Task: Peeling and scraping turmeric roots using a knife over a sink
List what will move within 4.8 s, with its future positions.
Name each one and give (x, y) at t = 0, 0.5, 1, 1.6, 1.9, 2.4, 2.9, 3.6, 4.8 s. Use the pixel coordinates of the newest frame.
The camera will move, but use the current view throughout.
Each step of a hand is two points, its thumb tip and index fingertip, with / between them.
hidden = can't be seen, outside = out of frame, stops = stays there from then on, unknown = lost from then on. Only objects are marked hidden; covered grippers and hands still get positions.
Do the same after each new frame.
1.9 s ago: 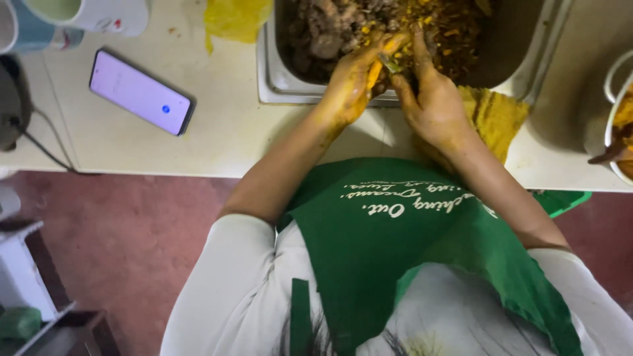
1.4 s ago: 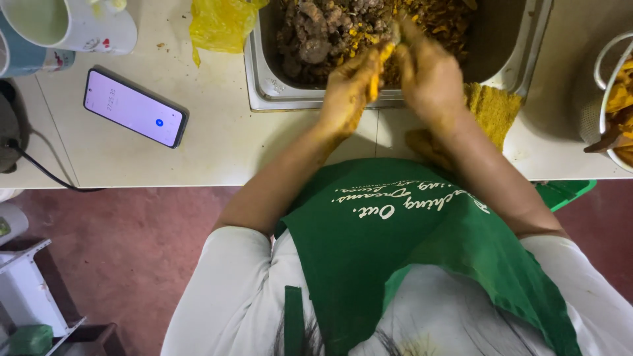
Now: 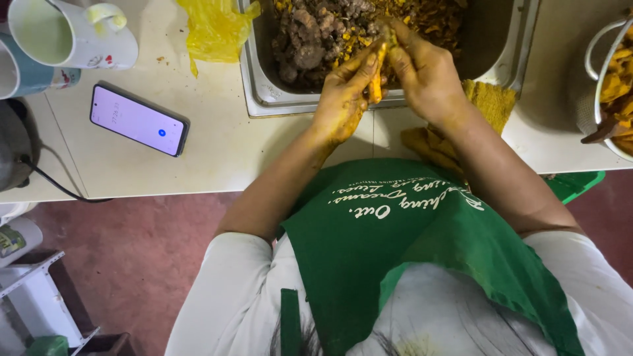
small knife with wooden handle: (394, 45) (392, 63) (401, 50) (396, 53) (390, 69) (419, 81) (391, 73) (394, 78) hidden
long peeled orange turmeric root: (377, 75) (378, 77) (380, 80) (382, 75) (376, 76) (389, 82) (368, 85) (369, 88) (375, 82)
left hand: (376, 62)/(381, 44) (385, 75)/(388, 47) (386, 89)/(391, 59) (385, 92)/(388, 63) (382, 83)/(385, 69) (383, 98)/(386, 68) (380, 90)/(368, 61) (383, 91)/(384, 84) (376, 87)/(375, 69)
right hand: (394, 51)/(391, 21) (391, 72)/(397, 20) (400, 60)/(392, 34) (399, 61)/(398, 45) (395, 74)/(399, 41) (402, 48)/(401, 76) (392, 75)/(404, 44) (389, 86)/(393, 34) (386, 70)/(399, 28)

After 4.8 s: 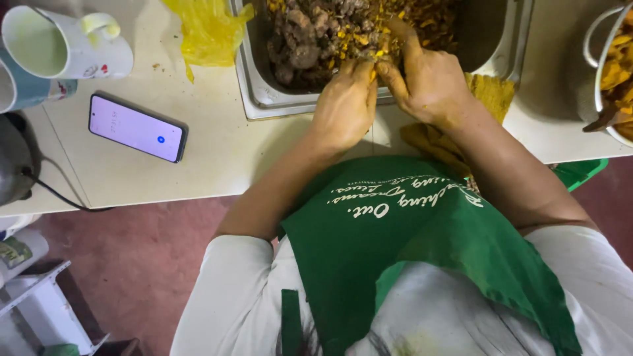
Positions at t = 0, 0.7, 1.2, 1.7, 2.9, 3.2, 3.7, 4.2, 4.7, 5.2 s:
small knife with wooden handle: hidden hidden hidden hidden (402, 69) (404, 55) (397, 59) (428, 61) (420, 52) (413, 43)
long peeled orange turmeric root: (372, 77) (382, 81) hidden hidden (393, 72) (400, 86) (396, 85) (375, 60) (371, 83) (384, 57)
left hand: (373, 83)/(372, 65) (382, 95)/(379, 69) (372, 89)/(373, 68) (372, 90)/(377, 67) (392, 96)/(393, 80) (399, 106)/(400, 94) (397, 99)/(398, 88) (374, 81)/(364, 65) (380, 89)/(375, 76) (365, 64)/(390, 49)
right hand: (383, 65)/(394, 21) (390, 51)/(403, 38) (382, 58)/(391, 28) (390, 63)/(401, 20) (404, 71)/(392, 22) (412, 61)/(409, 41) (404, 66)/(407, 39) (427, 21)/(408, 37) (399, 58)/(401, 38) (412, 39)/(411, 8)

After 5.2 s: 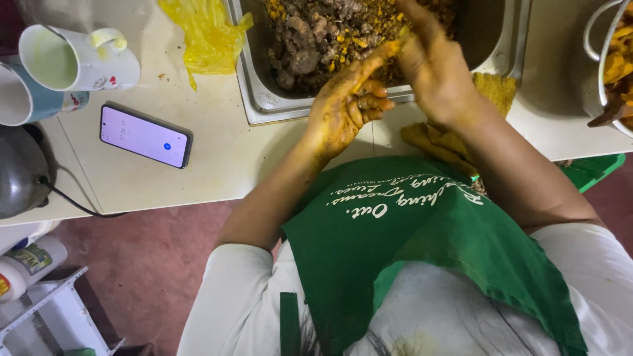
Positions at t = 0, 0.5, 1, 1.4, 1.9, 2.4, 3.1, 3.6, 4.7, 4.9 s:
small knife with wooden handle: (405, 44) (397, 36) (440, 80) (428, 57) (424, 91) (378, 23) (438, 49) (428, 48) (370, 54) (408, 29)
long peeled orange turmeric root: (378, 59) (378, 66) (448, 47) hidden hidden hidden hidden hidden hidden hidden
knobby brown turmeric cluster: hidden hidden hidden hidden hidden (294, 39) (307, 32) (312, 8) (339, 59) (357, 16)
left hand: (358, 66)/(385, 51) (368, 81)/(376, 57) (438, 79)/(447, 38) outside (547, 2)/outside (378, 64)/(377, 65) (333, 60)/(316, 14) (299, 26)/outside (329, 3)/(329, 16) outside/(295, 14)
right hand: (404, 41)/(403, 10) (393, 49)/(390, 46) (444, 14)/(415, 42) (437, 19)/(409, 36) (485, 12)/(460, 26) outside (439, 21)/(423, 19) (426, 23)/(413, 18) (340, 81)/(365, 54) (364, 38)/(384, 15)

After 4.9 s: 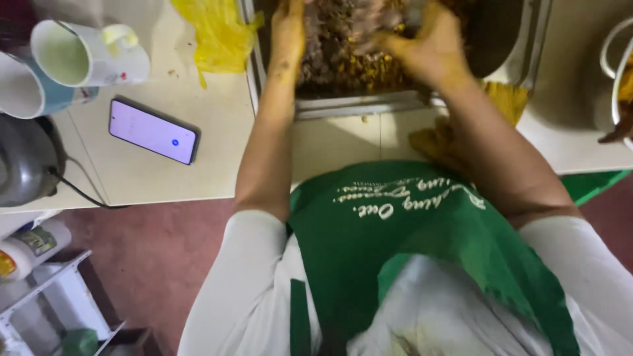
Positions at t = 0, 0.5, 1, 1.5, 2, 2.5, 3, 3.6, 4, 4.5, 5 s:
small knife with wooden handle: (419, 40) (419, 39) (418, 64) (433, 60) (418, 54) (364, 63) (372, 62) (368, 63) (370, 75) (362, 53) (360, 53)
knobby brown turmeric cluster: (370, 26) (297, 22) hidden hidden hidden hidden hidden hidden hidden hidden hidden
stubby brown turmeric root: hidden hidden hidden hidden (334, 6) (344, 45) (357, 47) (352, 50) (353, 48) (355, 33) (354, 32)
left hand: outside/(307, 16) (310, 19)/(308, 11) (353, 64)/(340, 54) (300, 12)/outside outside (346, 14)/(360, 26) (352, 32)/(371, 34) (338, 30)/(358, 33) (346, 19)/(360, 29) (342, 15)/(354, 15) (342, 20)/(351, 19)
right hand: (375, 46)/(397, 24) (393, 39)/(406, 16) (412, 54)/(407, 43) (445, 55)/(425, 25) (433, 29)/(399, 62) (361, 73)/(386, 14) (370, 72)/(379, 35) (377, 75)/(395, 26) (375, 86)/(394, 38) (368, 65)/(383, 22) (365, 64)/(371, 23)

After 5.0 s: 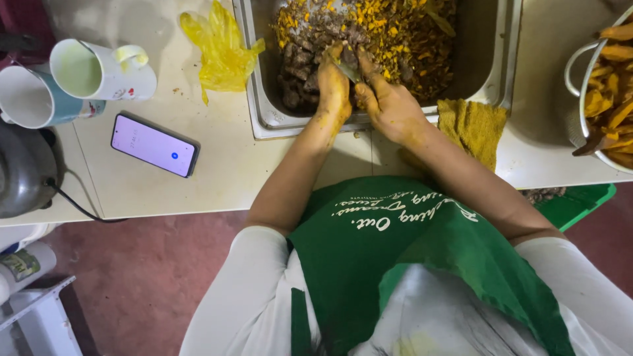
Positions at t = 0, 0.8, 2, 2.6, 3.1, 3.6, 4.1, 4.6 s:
small knife with wooden handle: (354, 77) (366, 77) (361, 74) (363, 80) (364, 85) (372, 88) (371, 85) (357, 98)
stubby brown turmeric root: (348, 59) (347, 62) (350, 64) (338, 71) (358, 82) (353, 79) (349, 88) (356, 82)
left hand: (337, 49)/(345, 48) (335, 51)/(345, 52) (340, 51)/(345, 48) (329, 51)/(336, 52) (354, 63)/(351, 72) (348, 49)/(356, 72) (344, 73)/(358, 86) (348, 55)/(361, 64)
right hand: (358, 87)/(363, 51) (371, 84)/(382, 102) (368, 84)/(386, 101) (415, 62)/(416, 79) (373, 88)/(385, 97) (381, 92)/(393, 109) (384, 95)/(395, 96) (361, 104)/(382, 107)

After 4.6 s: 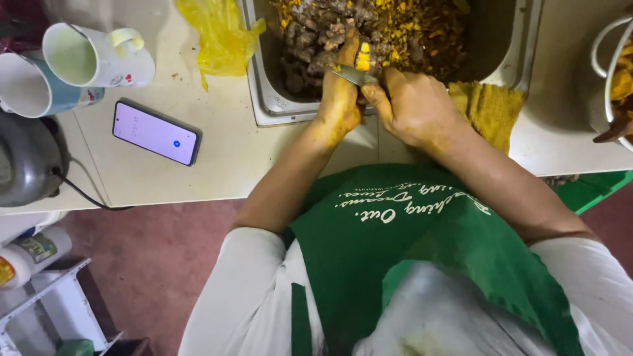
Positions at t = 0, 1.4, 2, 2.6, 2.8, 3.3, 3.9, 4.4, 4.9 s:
small knife with wooden handle: (364, 80) (361, 91) (371, 85) (449, 36) (386, 77) (376, 90) (376, 91) (441, 46) (371, 90)
stubby brown turmeric root: (363, 62) (361, 78) (361, 75) (368, 85) (367, 78) (374, 85) (373, 81) (371, 114) (380, 88)
left hand: (355, 32)/(369, 42) (355, 60)/(355, 78) (351, 61)/(359, 76) (358, 62)/(363, 78) (360, 50)/(370, 65) (371, 67)/(377, 80) (371, 57)/(374, 79) (370, 81)/(372, 88) (367, 56)/(374, 45)
right hand: (369, 88)/(391, 90) (368, 102)/(390, 99) (376, 97)/(396, 104) (446, 46)/(454, 72) (397, 85)/(404, 89) (388, 88)/(407, 94) (387, 103)/(403, 108) (447, 49)/(456, 74) (379, 101)/(400, 104)

